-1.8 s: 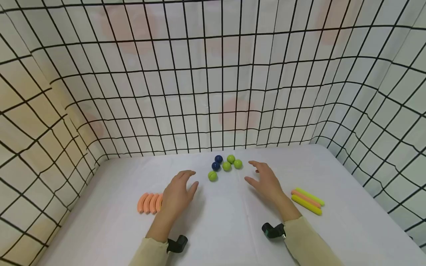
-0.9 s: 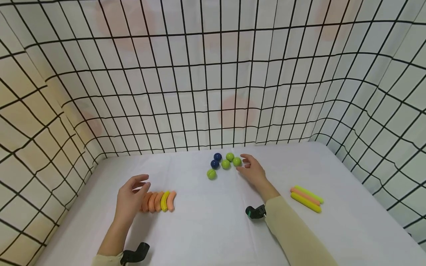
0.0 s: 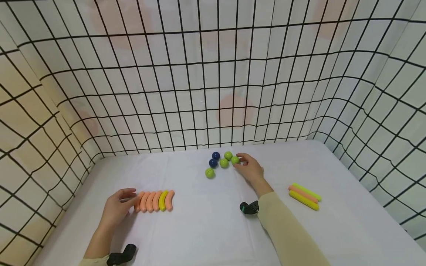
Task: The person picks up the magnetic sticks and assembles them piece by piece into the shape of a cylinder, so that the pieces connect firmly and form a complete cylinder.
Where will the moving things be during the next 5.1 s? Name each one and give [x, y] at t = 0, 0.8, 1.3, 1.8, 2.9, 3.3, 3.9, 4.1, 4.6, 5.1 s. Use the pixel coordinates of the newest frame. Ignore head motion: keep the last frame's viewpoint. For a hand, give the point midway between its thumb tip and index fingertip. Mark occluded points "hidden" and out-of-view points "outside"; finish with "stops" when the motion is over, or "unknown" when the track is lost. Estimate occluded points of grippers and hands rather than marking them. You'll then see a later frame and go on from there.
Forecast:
pink curved magnetic stick: [138, 202] [137, 200] [137, 200] [131, 198] [181, 179] [197, 175] [212, 182] [214, 185] [216, 187] [217, 188]
green magnetic ball: [235, 160] [234, 161] [235, 162] [236, 168] [237, 179] [237, 181] [237, 183] [236, 183] [233, 186] [231, 187]
left hand: [141, 193] [141, 196] [140, 198] [138, 192] [188, 173] [202, 170] [213, 177] [216, 181] [217, 183] [218, 184]
right hand: [238, 159] [237, 159] [238, 160] [240, 165] [241, 177] [241, 180] [240, 182] [239, 183] [236, 185] [234, 186]

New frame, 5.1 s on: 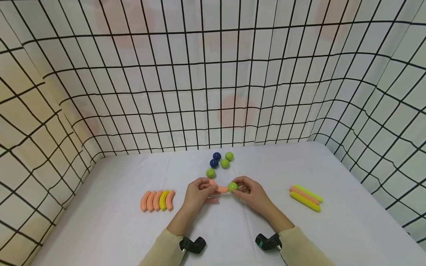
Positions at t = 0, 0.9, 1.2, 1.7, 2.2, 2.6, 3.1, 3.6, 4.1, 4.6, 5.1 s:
pink curved magnetic stick: [218, 188] [217, 188] [218, 186] [222, 185] [227, 182] [236, 174] [235, 177] [236, 182] stops
green magnetic ball: [232, 187] [231, 190] [232, 191] [231, 191] [232, 191] [228, 187] [225, 188] [221, 187] [223, 190] stops
left hand: [219, 184] [219, 183] [223, 184] [227, 187] [225, 185] [227, 184] [228, 186] [225, 186] [223, 188] [220, 183] [194, 176]

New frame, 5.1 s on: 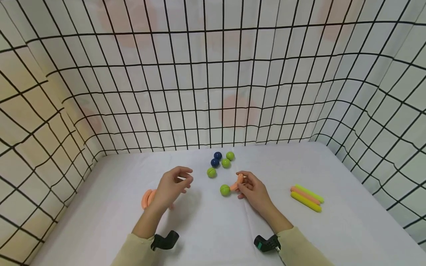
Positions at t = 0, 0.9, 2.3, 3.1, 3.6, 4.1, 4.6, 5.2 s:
pink curved magnetic stick: [144, 199] [144, 199] [143, 198] [138, 194] [139, 187] [158, 183] [193, 178] [211, 185]
left hand: [195, 175] [149, 186] [150, 193] [145, 188] [144, 180] [162, 174] [196, 171] [212, 179]

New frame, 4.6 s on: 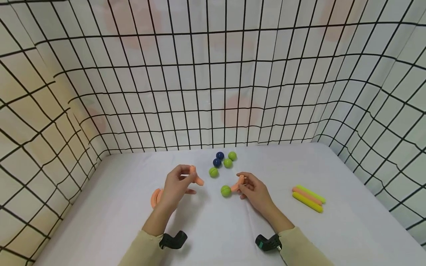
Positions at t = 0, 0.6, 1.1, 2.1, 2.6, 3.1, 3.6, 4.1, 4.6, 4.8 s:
pink curved magnetic stick: [238, 184] [239, 184] [239, 184] [239, 184] [240, 183] [241, 182] [239, 182] [236, 183] [230, 183] [228, 184]
green magnetic ball: [226, 191] [226, 191] [226, 191] [228, 192] [231, 195] [236, 196] stops
pink curved magnetic stick: [196, 177] [213, 185] [211, 186] [213, 188] [216, 192] [222, 201] [223, 202] [227, 207] stops
left hand: [199, 170] [214, 179] [213, 179] [216, 184] [218, 186] [223, 198] [223, 200] [227, 207] stops

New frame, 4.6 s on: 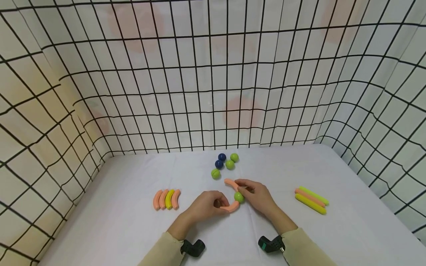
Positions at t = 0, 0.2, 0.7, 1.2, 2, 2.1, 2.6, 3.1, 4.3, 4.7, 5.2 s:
pink curved magnetic stick: [231, 208] [232, 208] [231, 209] [232, 209] [232, 209] [232, 209] [234, 210] [238, 213] stops
green magnetic ball: [216, 174] [216, 174] [216, 174] [216, 174] [216, 174] [216, 174] [216, 181] [218, 186] stops
left hand: [231, 209] [232, 209] [228, 194] [216, 176] [222, 172] [222, 173] [221, 178] [223, 184] stops

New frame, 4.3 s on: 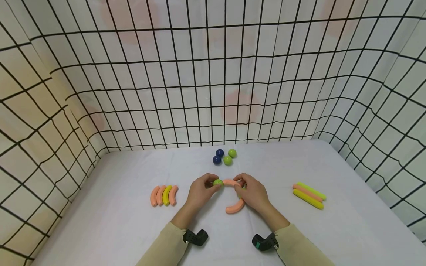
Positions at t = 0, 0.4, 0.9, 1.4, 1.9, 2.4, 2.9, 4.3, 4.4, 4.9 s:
left hand: [223, 181] [223, 182] [222, 182] [221, 181] [221, 181] [214, 174] [216, 161] [217, 160] [217, 160] [214, 165]
right hand: [237, 183] [238, 182] [237, 184] [239, 190] [239, 188] [238, 193] [237, 200] stops

